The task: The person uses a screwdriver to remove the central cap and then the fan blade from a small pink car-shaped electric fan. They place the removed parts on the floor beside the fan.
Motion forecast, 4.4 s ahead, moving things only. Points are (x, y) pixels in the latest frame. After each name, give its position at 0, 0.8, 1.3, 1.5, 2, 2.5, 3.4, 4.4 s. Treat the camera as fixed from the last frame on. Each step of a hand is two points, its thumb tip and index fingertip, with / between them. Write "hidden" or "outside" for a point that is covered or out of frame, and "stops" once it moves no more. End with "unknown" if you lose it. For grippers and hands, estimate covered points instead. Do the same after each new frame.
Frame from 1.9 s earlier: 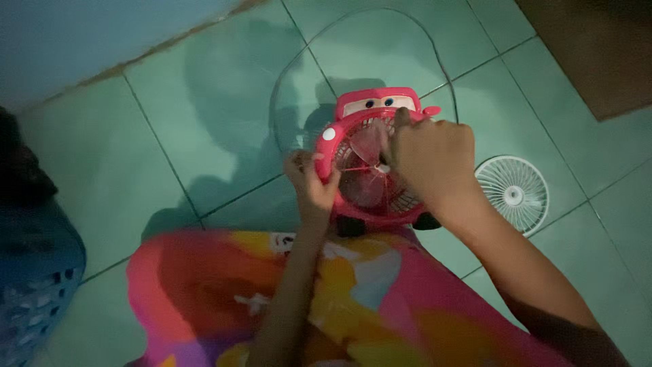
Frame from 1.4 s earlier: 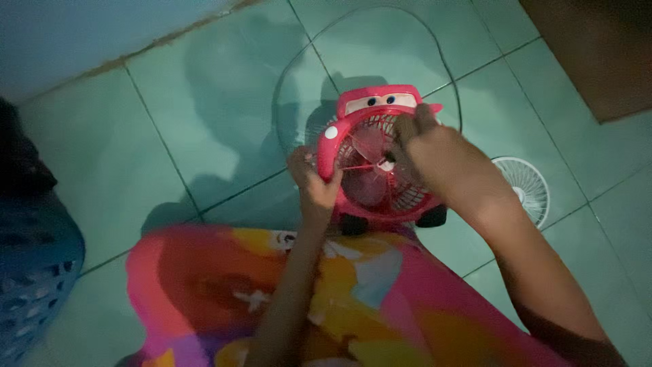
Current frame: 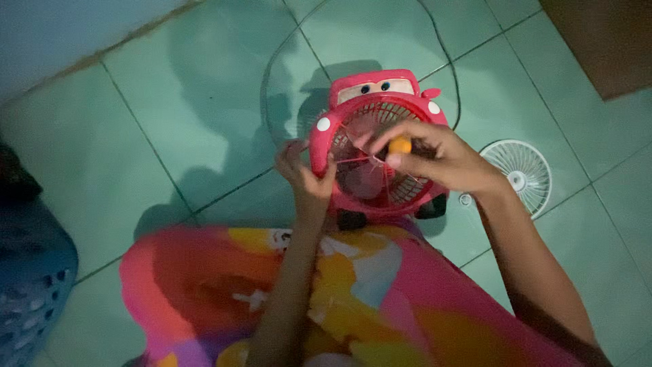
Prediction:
screwdriver with black and orange handle: (393, 149) (392, 129) (403, 140) (393, 138) (391, 154) (413, 139) (400, 142) (408, 134)
left hand: (331, 159)/(307, 144) (328, 154)/(298, 142) (331, 157)/(302, 142) (328, 157)/(313, 144) (333, 159)/(316, 143) (330, 159)/(305, 144) (331, 157)/(294, 136) (329, 157)/(297, 141)
right hand: (394, 165)/(381, 156) (397, 126)/(383, 113) (418, 126)/(412, 113) (397, 144)/(383, 128) (381, 165)/(403, 132) (406, 137)/(390, 130) (412, 141)/(391, 128) (403, 147)/(407, 119)

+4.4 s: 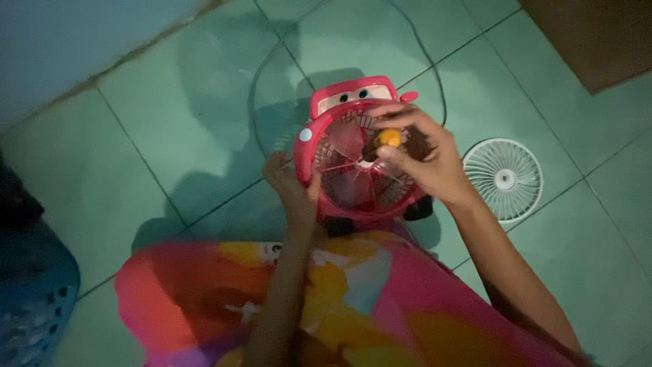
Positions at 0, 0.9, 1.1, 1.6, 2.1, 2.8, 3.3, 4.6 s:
screwdriver with black and orange handle: (384, 142) (402, 151) (387, 139) (402, 150) (388, 139) (384, 148) (395, 133) (400, 154)
left hand: (316, 166)/(282, 153) (317, 164)/(292, 152) (317, 163)/(290, 152) (321, 168)/(290, 155) (320, 169)/(290, 155) (320, 166)/(285, 156) (316, 164)/(287, 153) (323, 169)/(299, 157)
right hand: (381, 154)/(382, 128) (377, 145)/(404, 130) (400, 137)/(384, 124) (389, 148)/(409, 134) (399, 133)/(381, 120) (395, 139)/(384, 128) (369, 124)/(399, 115) (393, 157)/(421, 134)

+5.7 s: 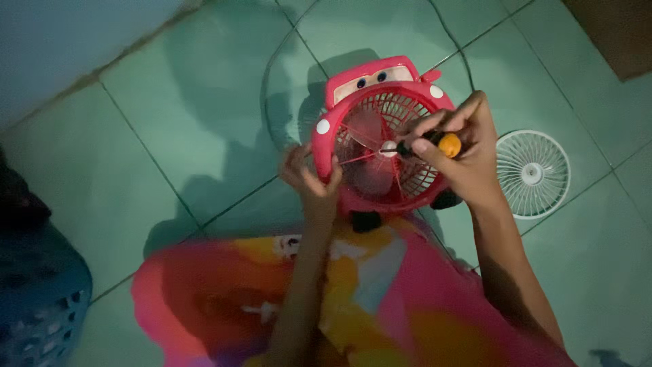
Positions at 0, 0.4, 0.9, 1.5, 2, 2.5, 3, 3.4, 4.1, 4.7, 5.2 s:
screwdriver with black and orange handle: (429, 146) (414, 135) (419, 138) (413, 141) (411, 140) (407, 135) (411, 132) (411, 145) (400, 136) (417, 134) (397, 150)
left hand: (334, 163)/(310, 150) (332, 161)/(316, 153) (335, 166)/(322, 157) (331, 162)/(304, 153) (331, 161)/(298, 157) (331, 161)/(317, 152) (331, 157)/(308, 142) (330, 163)/(306, 148) (330, 166)/(303, 149) (337, 160)/(318, 141) (337, 171)/(314, 127)
right hand: (417, 140)/(453, 130) (440, 132)/(413, 120) (407, 130)/(430, 117) (390, 145)/(416, 116) (407, 148)/(417, 121) (411, 143)/(400, 121) (396, 136)/(407, 108) (400, 153)/(421, 126) (405, 143)/(394, 122) (429, 133)/(410, 115) (386, 166)/(399, 127)

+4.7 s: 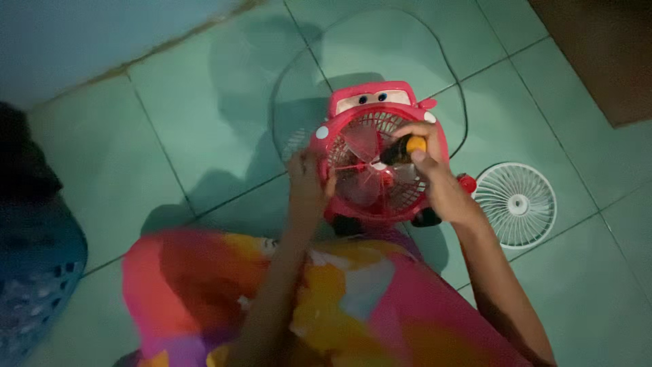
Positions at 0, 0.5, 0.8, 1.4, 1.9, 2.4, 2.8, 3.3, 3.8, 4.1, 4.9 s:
screwdriver with black and orange handle: (404, 149) (385, 161) (382, 176) (380, 166) (368, 153) (374, 160) (382, 154) (365, 154) (377, 143) (384, 152) (388, 150)
pink car-shaped electric fan: (379, 158) (375, 159) (377, 167) (372, 175) (363, 176) (364, 166) stops
left hand: (333, 169)/(317, 149) (332, 179)/(315, 137) (336, 187)/(324, 141) (323, 192)/(337, 155) (348, 181)/(349, 172) (348, 175)/(347, 169) (338, 178)/(350, 164) (355, 193)/(352, 164) (355, 189)/(354, 165) (353, 196)/(348, 162) (348, 194)/(352, 160)
right hand: (415, 148)/(400, 132) (374, 174)/(389, 141) (391, 196)/(372, 153) (379, 180)/(403, 162) (378, 148)/(366, 120) (365, 162)/(382, 128) (383, 166)/(374, 134) (362, 151)/(371, 132) (377, 161)/(389, 99) (384, 165)/(407, 127) (395, 174)/(389, 108)

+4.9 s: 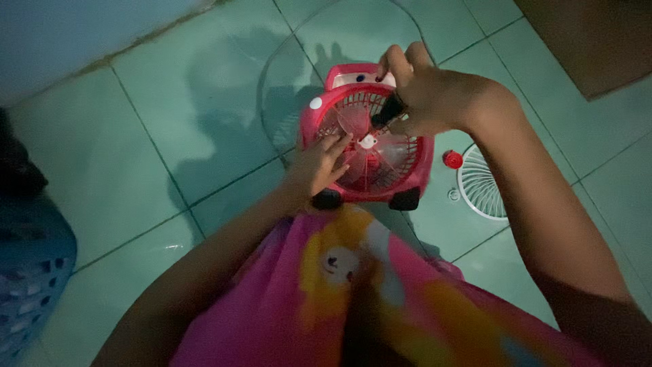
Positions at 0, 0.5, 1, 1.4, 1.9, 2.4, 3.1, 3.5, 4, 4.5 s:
screwdriver with black and orange handle: (389, 110) (378, 112) (387, 119) (383, 121) (378, 116) (382, 120) (380, 119) (373, 130) (372, 117) (366, 128)
left hand: (347, 168)/(350, 132) (346, 167)/(350, 133) (347, 172)/(351, 140) (346, 172)/(351, 141) (346, 173)/(356, 134) (347, 172)/(353, 129) (345, 173)/(355, 137) (347, 170)/(343, 123) (345, 171)/(350, 130) (362, 180)/(344, 132)
right hand: (398, 134)/(390, 66) (369, 84)/(400, 77) (394, 119)/(402, 92) (379, 116)/(402, 97) (382, 124)/(384, 95) (375, 129)/(391, 93) (374, 97)/(404, 85) (390, 144)/(391, 103) (364, 91)/(393, 79) (364, 110)/(378, 105)

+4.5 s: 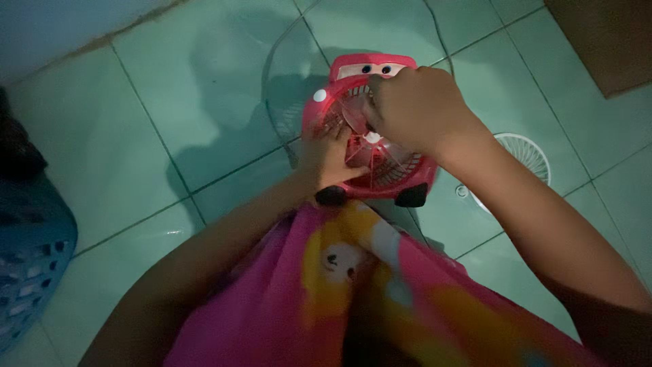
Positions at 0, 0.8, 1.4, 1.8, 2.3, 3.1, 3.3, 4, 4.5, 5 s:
screwdriver with black and orange handle: (371, 120) (375, 115) (374, 123) (374, 121) (376, 121) (382, 114) (382, 115) (390, 115) (387, 108) (389, 104)
left hand: (365, 173)/(348, 122) (353, 162)/(342, 130) (347, 170)/(333, 126) (351, 171)/(344, 121) (351, 173)/(344, 125) (348, 174)/(348, 128) (347, 173)/(350, 124) (346, 169)/(344, 135) (350, 172)/(348, 128) (351, 177)/(348, 123)
right hand: (369, 100)/(384, 96) (371, 103)/(386, 90) (410, 136)/(415, 128) (385, 133)/(382, 105) (386, 140)/(377, 92) (386, 111)/(414, 91) (375, 92)/(409, 90) (399, 125)/(411, 90) (385, 113)/(417, 86) (399, 124)/(409, 76)

